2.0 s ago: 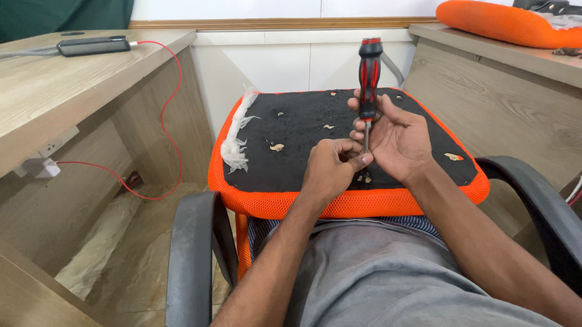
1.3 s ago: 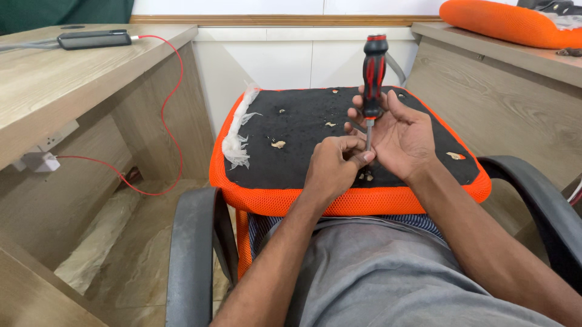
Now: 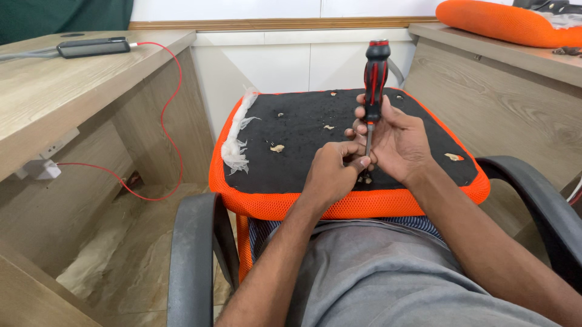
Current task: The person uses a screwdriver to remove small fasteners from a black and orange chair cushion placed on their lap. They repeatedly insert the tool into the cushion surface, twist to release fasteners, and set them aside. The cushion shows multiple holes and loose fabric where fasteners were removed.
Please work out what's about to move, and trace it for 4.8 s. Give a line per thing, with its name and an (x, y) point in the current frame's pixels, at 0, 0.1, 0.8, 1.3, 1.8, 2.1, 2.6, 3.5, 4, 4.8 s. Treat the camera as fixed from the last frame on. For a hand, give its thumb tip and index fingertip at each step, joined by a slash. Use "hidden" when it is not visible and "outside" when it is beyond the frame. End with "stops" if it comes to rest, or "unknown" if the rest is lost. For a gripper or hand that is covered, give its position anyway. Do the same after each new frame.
black and red screwdriver: (374, 97) (376, 97) (380, 96) (373, 97) (376, 98) (378, 99) (377, 99) (379, 100) (383, 101) (389, 101)
left hand: (368, 159)/(370, 160) (369, 161)/(366, 163) (370, 157)/(368, 152) (371, 157)/(367, 158) (366, 158)/(373, 155) (366, 160)/(369, 156) (375, 157)/(366, 159) (376, 158)/(369, 156) (368, 158)/(375, 157) (381, 160)/(371, 156)
right hand: (386, 95)/(362, 98) (388, 97)/(367, 99) (388, 97)/(376, 103) (396, 94)/(365, 94) (392, 99)/(361, 96) (393, 102)/(371, 101) (395, 93)/(361, 101) (397, 93)/(364, 97) (401, 97)/(368, 104) (413, 91)/(378, 100)

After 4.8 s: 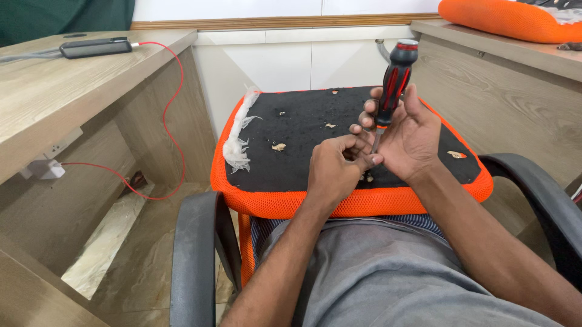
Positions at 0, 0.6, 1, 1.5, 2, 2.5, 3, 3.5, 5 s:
left hand: (382, 158)/(372, 154) (371, 158)/(371, 151) (381, 159)/(372, 157) (374, 156)/(376, 153) (373, 158)/(378, 157) (379, 159)/(370, 156) (375, 160)/(374, 153) (371, 158)/(375, 158) (370, 157)/(376, 153)
right hand: (415, 88)/(380, 97) (408, 93)/(371, 99) (401, 100)/(383, 103) (405, 100)/(381, 97) (410, 95)/(378, 97) (397, 104)/(370, 96) (406, 108)/(387, 101) (413, 92)/(379, 92) (400, 109)/(373, 103)

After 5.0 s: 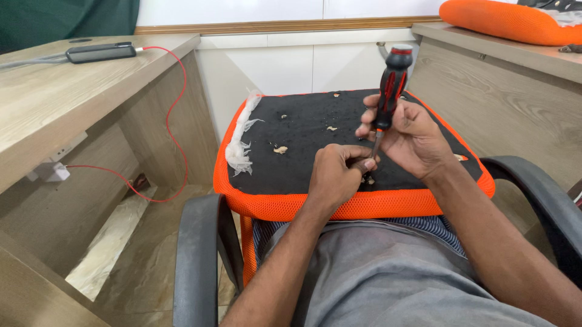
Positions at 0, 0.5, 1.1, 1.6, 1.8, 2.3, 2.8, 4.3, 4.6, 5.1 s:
black and red screwdriver: (387, 104) (392, 100) (387, 101) (386, 100) (387, 99) (396, 104) (400, 107) (395, 105) (395, 105) (387, 108)
right hand: (401, 111)/(374, 105) (382, 118)/(388, 95) (416, 68)/(397, 41) (396, 72)/(410, 44) (384, 69)/(403, 44) (391, 84)/(392, 61) (394, 91)/(405, 80) (386, 87)/(385, 72) (382, 83)/(395, 77) (381, 89)/(367, 76)

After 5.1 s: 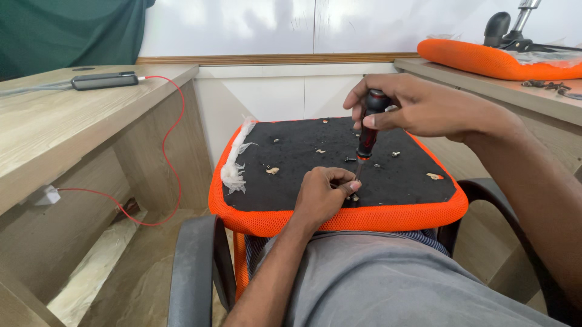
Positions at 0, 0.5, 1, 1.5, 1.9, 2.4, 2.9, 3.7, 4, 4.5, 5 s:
black and red screwdriver: (368, 135) (371, 134) (380, 134) (384, 133) (373, 139) (369, 134) (368, 132) (368, 133) stops
left hand: (358, 183)/(356, 178) (353, 180)/(356, 179) (355, 182)/(355, 177) (358, 185)/(355, 183) (353, 161)/(353, 187) (364, 181)/(354, 176) (357, 179)/(361, 178) (365, 178)/(357, 173) (359, 179)/(361, 174) (370, 180)/(354, 180) (362, 178)/(361, 172)
right hand: (362, 119)/(351, 107) (357, 112)/(373, 103) (366, 115)/(385, 110) (372, 116)/(392, 112) (364, 130)/(369, 113) (351, 111)/(357, 94) (358, 110)/(365, 89) (353, 111)/(371, 101) (367, 113)/(358, 95) (352, 108)/(364, 110) (362, 121)/(348, 101)

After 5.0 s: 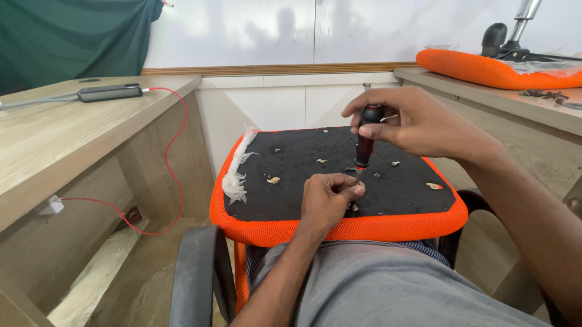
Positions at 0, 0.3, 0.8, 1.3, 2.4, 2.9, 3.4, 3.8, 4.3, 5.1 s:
right hand: (359, 133)/(346, 114) (348, 129)/(367, 122) (353, 130)/(379, 126) (357, 128)/(386, 128) (359, 134)/(346, 115) (351, 133)/(353, 123) (352, 127)/(371, 117) (355, 134)/(370, 120) (350, 129)/(365, 124) (350, 126)/(381, 128)

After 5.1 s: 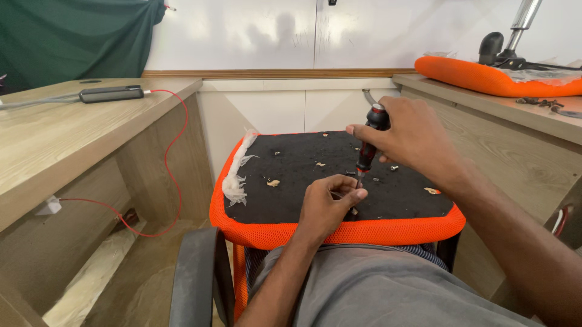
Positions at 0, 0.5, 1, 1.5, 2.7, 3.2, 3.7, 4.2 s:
right hand: (352, 132)/(382, 134) (367, 129)/(384, 127) (364, 135)/(374, 133) (355, 143)/(367, 135) (354, 133)/(368, 129) (354, 134)/(360, 116) (352, 128)/(353, 123) (351, 141)/(359, 130)

